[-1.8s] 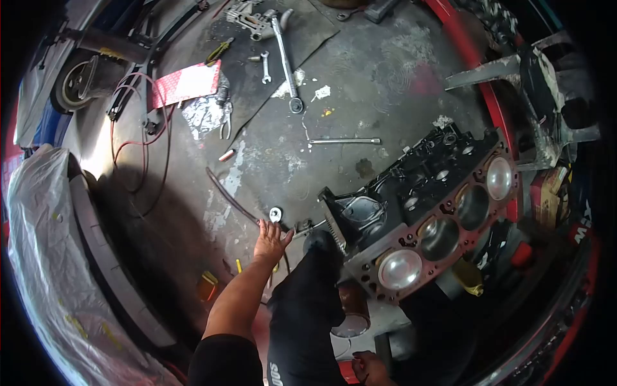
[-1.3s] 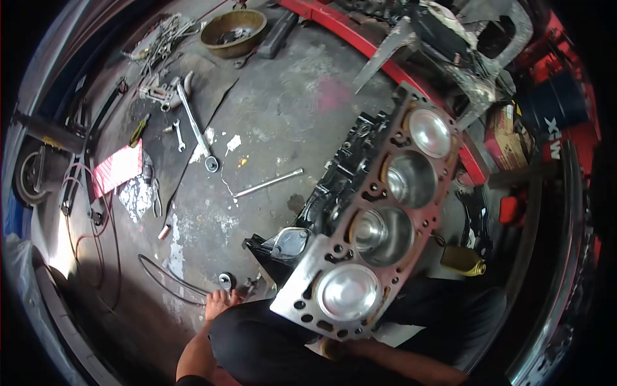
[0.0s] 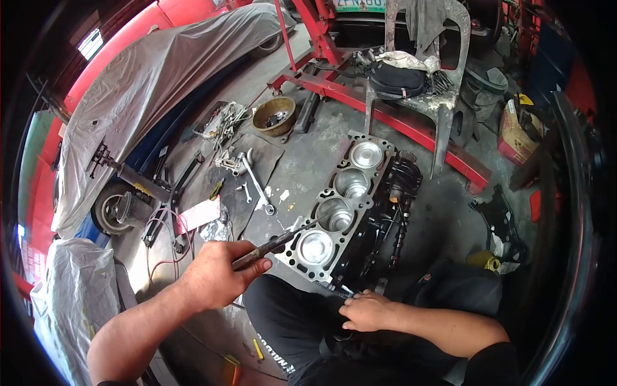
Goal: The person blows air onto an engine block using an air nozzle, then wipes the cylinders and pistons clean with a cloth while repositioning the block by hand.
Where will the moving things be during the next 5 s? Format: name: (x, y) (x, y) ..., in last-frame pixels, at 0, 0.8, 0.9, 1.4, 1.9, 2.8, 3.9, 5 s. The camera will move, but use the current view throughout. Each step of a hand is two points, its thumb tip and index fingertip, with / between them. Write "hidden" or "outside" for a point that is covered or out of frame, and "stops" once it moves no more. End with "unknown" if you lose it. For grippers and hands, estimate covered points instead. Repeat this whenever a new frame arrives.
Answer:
long-nozzle air blow gun with hose: (269, 247) (243, 315) (248, 311) (234, 316) (234, 327) (216, 321) (225, 241) (239, 227)
left hand: (268, 265)/(252, 265) (218, 345)/(211, 334) (223, 346)/(220, 336) (211, 353)/(206, 332) (205, 358)/(201, 342) (187, 354)/(181, 337) (213, 251)/(201, 261) (229, 241)/(216, 249)
right hand: (342, 328)/(344, 315) (312, 233)/(329, 233) (316, 230)/(326, 225) (307, 253)/(310, 223) (302, 281)/(300, 241) (291, 269)/(292, 262) (322, 328)/(312, 313) unknown

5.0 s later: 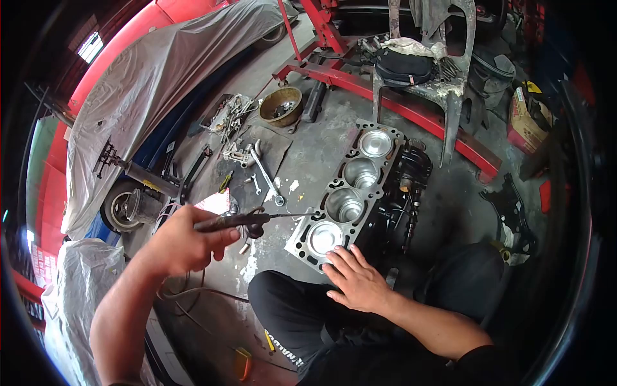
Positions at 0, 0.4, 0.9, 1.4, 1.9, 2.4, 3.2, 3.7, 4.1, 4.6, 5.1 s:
long-nozzle air blow gun with hose: (247, 220) (244, 178) (277, 164) (284, 155) (289, 130) (303, 118) (257, 180) (323, 155) (283, 293) (260, 303) (261, 335)
left hand: (236, 236)/(223, 244) (229, 193)/(221, 208) (271, 176)/(252, 191) (278, 169)/(260, 183) (278, 143)/(264, 155) (292, 129)/(276, 142) (242, 206)/(243, 207) (324, 157)/(316, 171) (271, 339)/(265, 323) (246, 328)/(242, 329) (248, 364)/(246, 363)

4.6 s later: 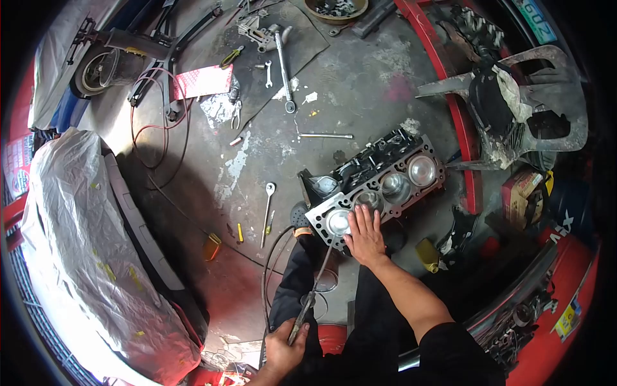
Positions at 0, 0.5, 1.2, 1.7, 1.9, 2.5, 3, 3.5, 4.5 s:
long-nozzle air blow gun with hose: (308, 304) (301, 316) (257, 298) (302, 313) (310, 306) (337, 283) (358, 310) (362, 293) (379, 310)
left hand: (304, 325)/(297, 321) (301, 339)/(292, 332) (264, 321)/(255, 312) (297, 336)/(290, 325) (305, 329)/(299, 320) (339, 299)/(324, 293) (359, 331)/(345, 328) (362, 310)/(348, 311) (379, 327)/(362, 320)
right hand: (345, 236)/(352, 211) (344, 233)/(350, 208) (337, 237)/(349, 210) (345, 277)/(356, 255) (359, 314)/(370, 296) (400, 339)/(407, 326) (409, 344)/(420, 327) (409, 344)/(420, 326) (414, 334)/(436, 318)

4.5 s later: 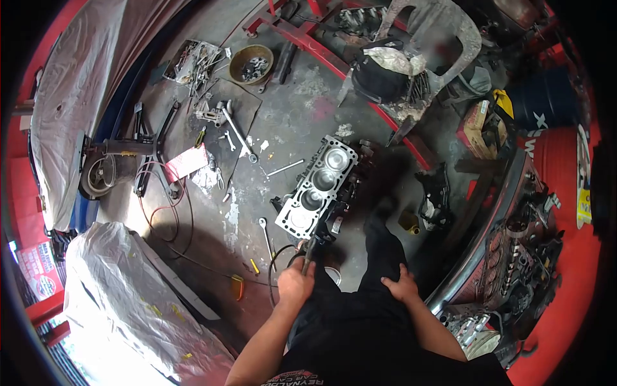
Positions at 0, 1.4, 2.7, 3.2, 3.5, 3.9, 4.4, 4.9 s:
long-nozzle air blow gun with hose: (309, 251) (348, 212) (368, 166) (363, 144) (366, 159) (363, 159) (259, 254) (215, 233)
left hand: (313, 262)/(304, 262) (342, 232)/(332, 235) (359, 185)/(349, 191) (354, 162)/(344, 171) (358, 177)/(347, 183) (356, 175)/(344, 179) (251, 299)/(247, 281) (224, 257)/(215, 247)
right hand: (382, 278)/(406, 262) (419, 243)/(428, 235) (421, 242)/(427, 235) (421, 240)/(427, 235) (420, 239)/(427, 234) (418, 242)/(425, 236) (392, 196)/(398, 181) (330, 161)/(344, 145)

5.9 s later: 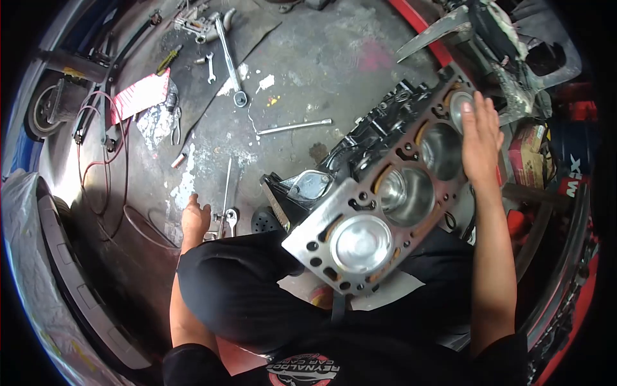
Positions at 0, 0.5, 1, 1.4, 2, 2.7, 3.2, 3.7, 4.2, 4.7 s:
dirty beige cloth rag: hidden outside outside outside (323, 331) (351, 279) (362, 317) (314, 236) (347, 237) (307, 261)

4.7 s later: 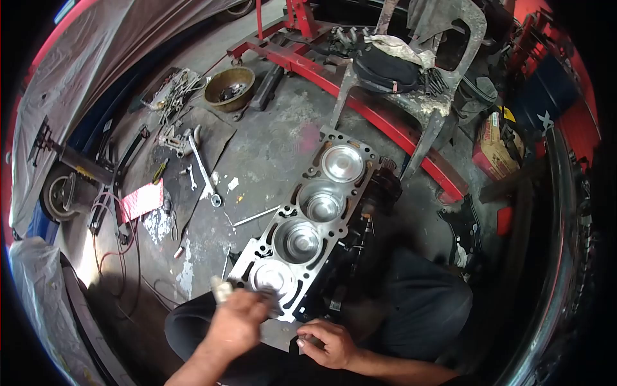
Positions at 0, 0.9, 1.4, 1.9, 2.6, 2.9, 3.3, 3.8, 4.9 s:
long-nozzle air blow gun with hose: (226, 266) (226, 266) (226, 266) (226, 266) (152, 301) (172, 379) (194, 363) (209, 349) (191, 369)
dirty beige cloth rag: (234, 292) (353, 159) (312, 253) (310, 286) (243, 324) (192, 337) (208, 321) (226, 309) (213, 342)
left hand: (257, 313)/(267, 298) (354, 176)/(367, 167) (327, 286)/(327, 263) (196, 327)/(187, 314) (152, 328)/(147, 310) outside/(156, 385) outside/(180, 385) outside/(191, 377) outside
right hand: (297, 342)/(297, 330) (275, 325)/(274, 296) (344, 295)/(325, 279) (311, 278)/(315, 266) (239, 325)/(249, 319) (201, 344)/(195, 329) (214, 330)/(218, 316) (237, 318)/(238, 301) (221, 345)/(222, 331)

